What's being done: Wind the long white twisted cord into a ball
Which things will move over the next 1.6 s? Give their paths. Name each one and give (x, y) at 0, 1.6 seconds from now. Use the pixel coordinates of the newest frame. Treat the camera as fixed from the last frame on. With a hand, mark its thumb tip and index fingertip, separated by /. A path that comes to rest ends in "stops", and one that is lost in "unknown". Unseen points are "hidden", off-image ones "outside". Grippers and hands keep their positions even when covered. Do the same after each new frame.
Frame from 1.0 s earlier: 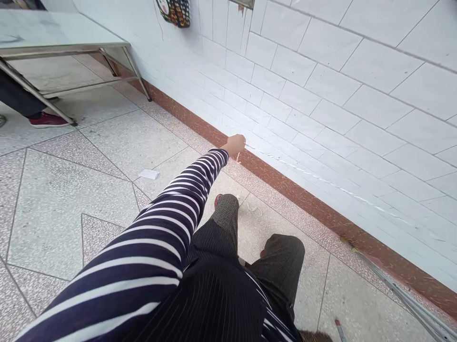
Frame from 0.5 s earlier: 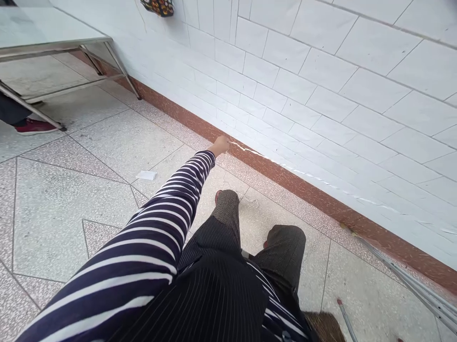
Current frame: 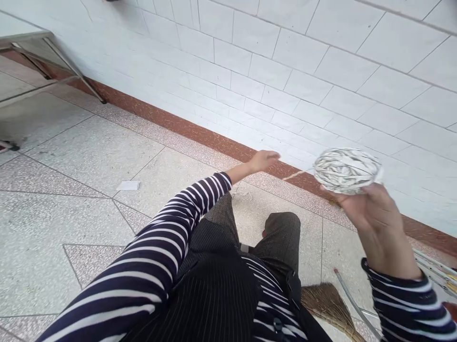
ball of white twisted cord: (347, 171) (297, 197)
left hand: (275, 159)/(279, 158) (262, 225)/(257, 232)

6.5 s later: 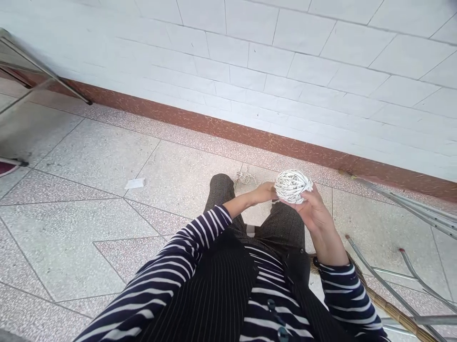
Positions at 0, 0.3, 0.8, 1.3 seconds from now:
ball of white twisted cord: (292, 186) (290, 187) (276, 192) (266, 212)
left hand: (283, 198)/(288, 198) (269, 208)/(266, 215) (263, 193)/(258, 197) (266, 194)/(268, 197)
right hand: (298, 190)/(302, 176) (287, 189)/(298, 177) (269, 200)/(278, 186) (272, 220)/(270, 199)

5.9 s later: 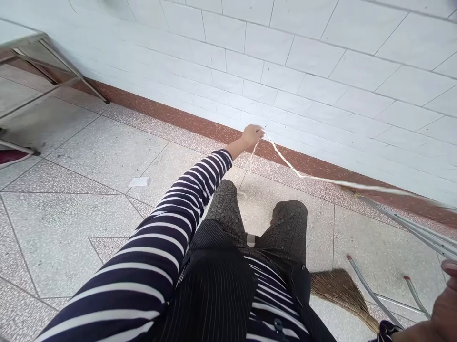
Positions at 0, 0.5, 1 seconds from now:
ball of white twisted cord: (314, 178) (359, 214) (302, 194)
left hand: (262, 132)/(263, 137) (279, 163)/(285, 162) (282, 197)/(283, 204)

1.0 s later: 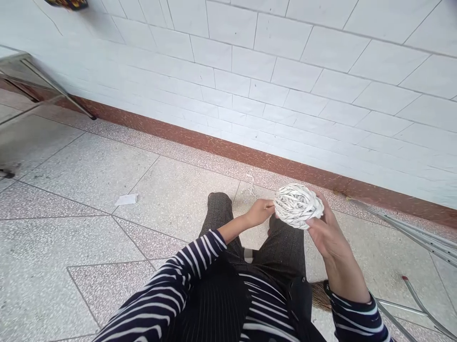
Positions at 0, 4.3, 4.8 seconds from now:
ball of white twisted cord: (297, 205) (402, 259) (328, 206)
left hand: (278, 209)/(280, 216) (257, 137)/(258, 140) (272, 175)/(278, 172)

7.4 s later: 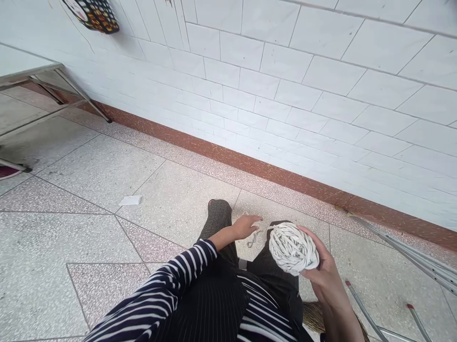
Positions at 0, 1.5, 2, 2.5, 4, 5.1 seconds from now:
ball of white twisted cord: (293, 248) (257, 225) (259, 225) (267, 213) (283, 219) (358, 211)
left hand: (264, 229)/(264, 224) (255, 218)/(258, 209) (257, 219)/(259, 208) (266, 213)/(265, 195) (260, 211)/(264, 215) (244, 188)/(247, 187)

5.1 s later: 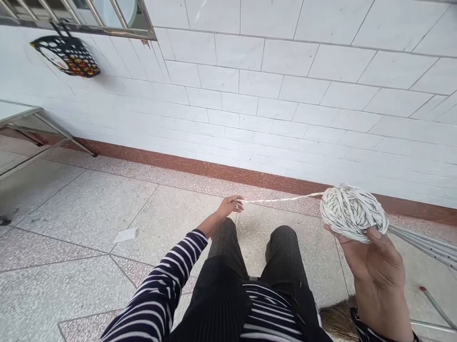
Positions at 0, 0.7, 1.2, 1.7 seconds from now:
ball of white twisted cord: (353, 212) (433, 208) (402, 215) (386, 223)
left hand: (244, 202)/(246, 200) (235, 154)/(239, 157) (238, 129)/(239, 137) (252, 151)/(250, 158)

